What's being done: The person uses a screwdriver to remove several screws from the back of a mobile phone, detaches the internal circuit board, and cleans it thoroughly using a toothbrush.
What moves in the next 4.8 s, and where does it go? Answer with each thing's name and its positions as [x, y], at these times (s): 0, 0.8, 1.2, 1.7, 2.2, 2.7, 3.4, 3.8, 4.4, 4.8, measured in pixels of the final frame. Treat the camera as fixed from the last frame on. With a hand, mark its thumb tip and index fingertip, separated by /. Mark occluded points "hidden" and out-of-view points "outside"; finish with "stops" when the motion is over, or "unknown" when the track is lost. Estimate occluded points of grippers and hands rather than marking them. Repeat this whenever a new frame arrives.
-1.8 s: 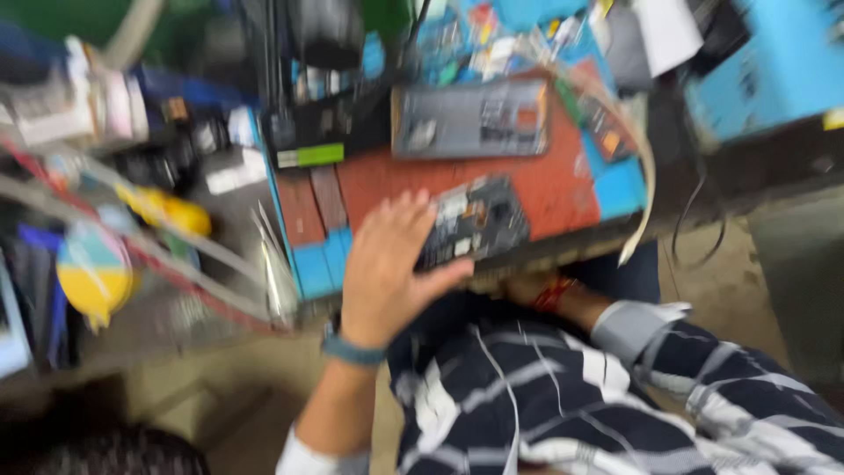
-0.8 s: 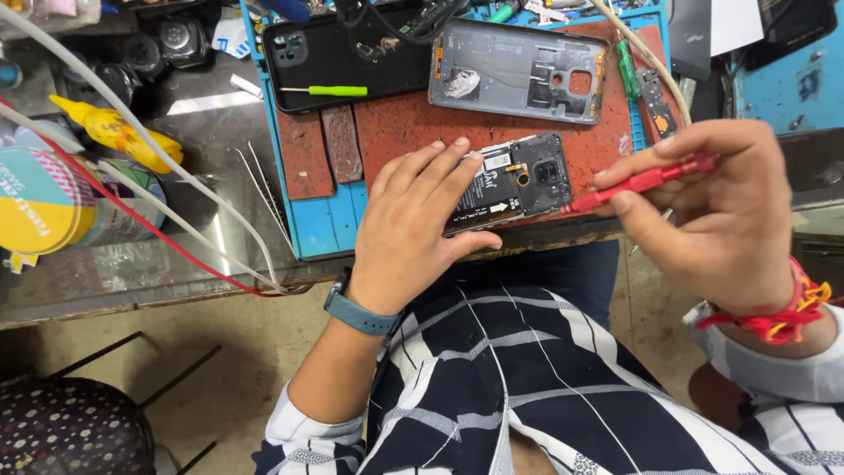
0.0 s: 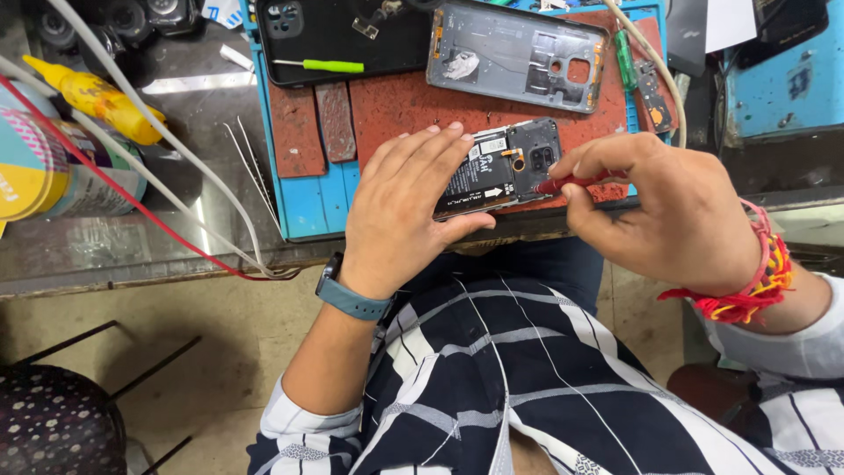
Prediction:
red precision screwdriver: [589, 181] hidden hidden hidden [599, 169] hidden hidden [516, 146] hidden hidden
right hand: [568, 189]/[588, 160] [576, 227]/[550, 185] [578, 233]/[548, 192] [561, 227]/[536, 192] [603, 189]/[591, 168] [525, 215]/[503, 124] [544, 205]/[504, 139] [543, 207]/[499, 122] [552, 211]/[506, 146] [551, 213]/[504, 153]

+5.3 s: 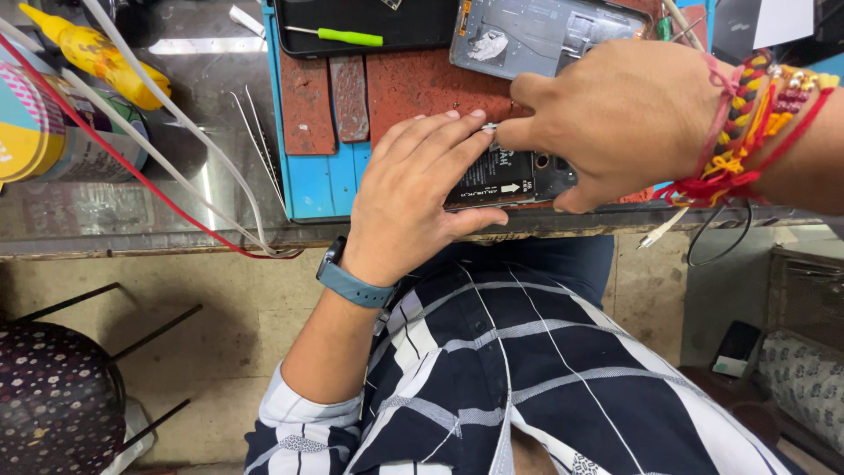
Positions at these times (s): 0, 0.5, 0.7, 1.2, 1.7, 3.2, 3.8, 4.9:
red precision screwdriver: hidden hidden [554, 133] [598, 133] [671, 132] [632, 157] [631, 157] hidden
left hand: [499, 223]/[486, 128] [499, 219]/[490, 128] [499, 216]/[504, 120] [500, 217]/[529, 118] stops
right hand: [567, 207]/[509, 140] [570, 206]/[526, 119] [561, 199]/[516, 108] [560, 187]/[533, 108] [678, 110]/[701, 85] [603, 173]/[658, 140] [604, 183]/[614, 153] [627, 212]/[584, 166]

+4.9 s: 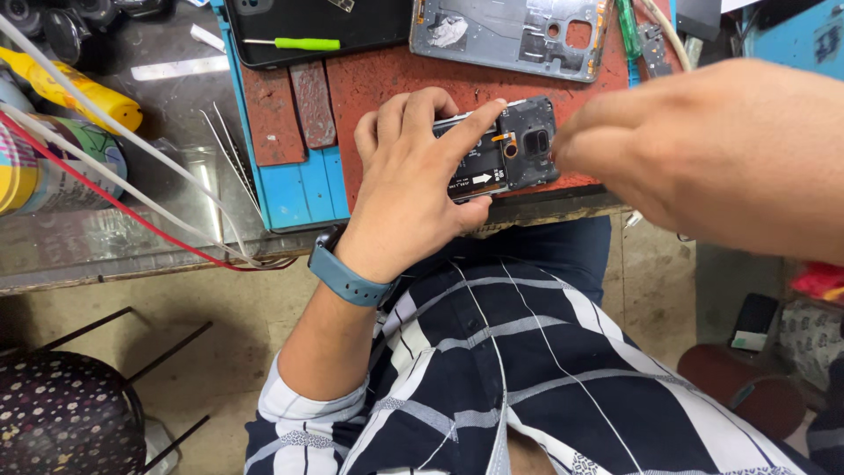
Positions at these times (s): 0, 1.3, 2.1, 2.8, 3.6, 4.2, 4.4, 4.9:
red precision screwdriver: hidden hidden [611, 133] [677, 130] [742, 122] [748, 172] [665, 169] [572, 209]
opened mobile phone with battery: [466, 153] [462, 151] [466, 154] [463, 151] [463, 144] [453, 148] stops
black motherboard cover plate: [529, 142] [529, 142] [529, 142] [529, 142] [515, 33] [499, 42] stops
left hand: [485, 206]/[498, 104] [478, 206]/[491, 107] [496, 205]/[494, 103] [515, 198]/[498, 99] [515, 72]/outside [460, 209]/[446, 114] [453, 203]/[429, 120] [454, 198]/[436, 128]
right hand: [602, 193]/[555, 151] [574, 192]/[544, 136] [604, 152]/[601, 110] [722, 106]/[717, 118] [793, 138]/[763, 140] [793, 137]/[738, 133] [673, 161]/[624, 172] [557, 216]/[515, 164]

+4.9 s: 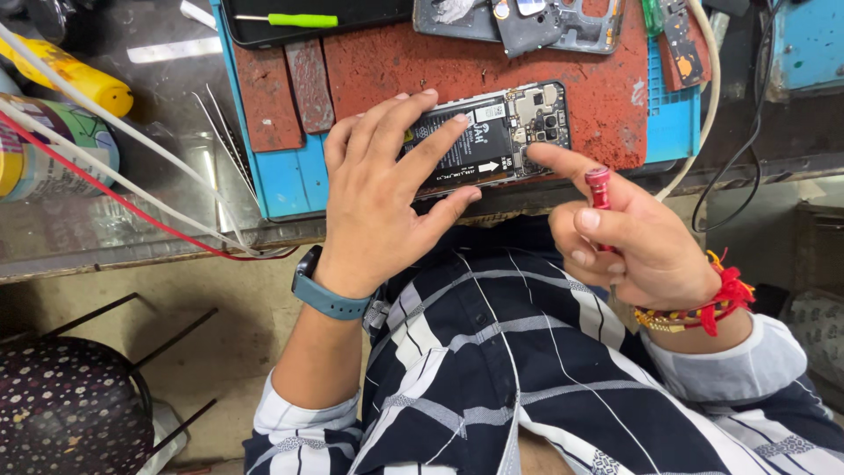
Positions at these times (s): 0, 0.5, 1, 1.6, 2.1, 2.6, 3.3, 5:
red precision screwdriver: [601, 208] [582, 188] [584, 195] [585, 187] [579, 189] [584, 192] [594, 226] [578, 236]
right hand: [585, 216]/[540, 157] [563, 194]/[524, 128] [579, 187]/[525, 132] [570, 176]/[524, 116] [561, 183]/[519, 121] [576, 164]/[520, 121] [574, 225]/[534, 163] [560, 234]/[526, 170]

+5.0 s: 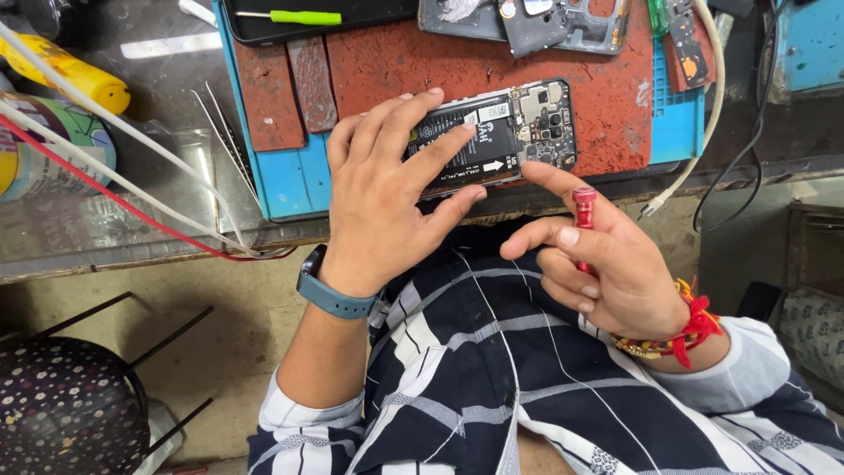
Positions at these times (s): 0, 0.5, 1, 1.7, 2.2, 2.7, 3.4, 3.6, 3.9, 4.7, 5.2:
red precision screwdriver: [584, 235] [580, 234] [600, 239] [631, 219] [618, 224] [609, 229] [635, 228] [635, 229] [624, 239] [628, 236] [623, 243]
right hand: [566, 233]/[531, 168] [559, 240]/[536, 163] [605, 221]/[534, 168] [614, 220]/[577, 159] [603, 234]/[565, 156] [592, 241]/[564, 153] [654, 201]/[572, 155] [652, 201]/[571, 154] [624, 225]/[568, 156] [656, 204]/[571, 159] [641, 224]/[569, 156]

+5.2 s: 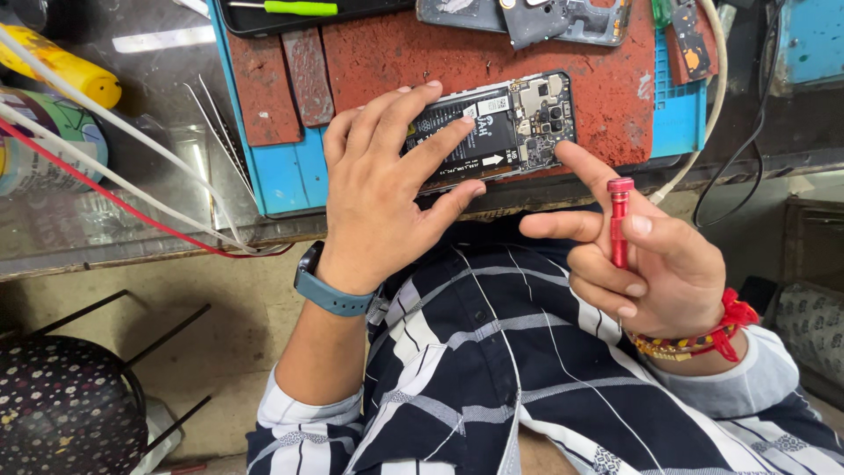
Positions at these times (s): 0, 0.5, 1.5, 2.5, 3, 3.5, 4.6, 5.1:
red precision screwdriver: [618, 237] [622, 232] [589, 207] [590, 224] [589, 188] [571, 197] [592, 160] [588, 154]
phone circuit board: [543, 120] [543, 120] [543, 120] [543, 120] [543, 120] [543, 120] [544, 120] [540, 86]
right hand: [637, 218]/[564, 151] [658, 194]/[564, 153] [544, 204]/[563, 144] [551, 220]/[552, 198] [583, 178]/[571, 154] [601, 196]/[562, 152] [609, 170]/[587, 130] [602, 128]/[579, 106]

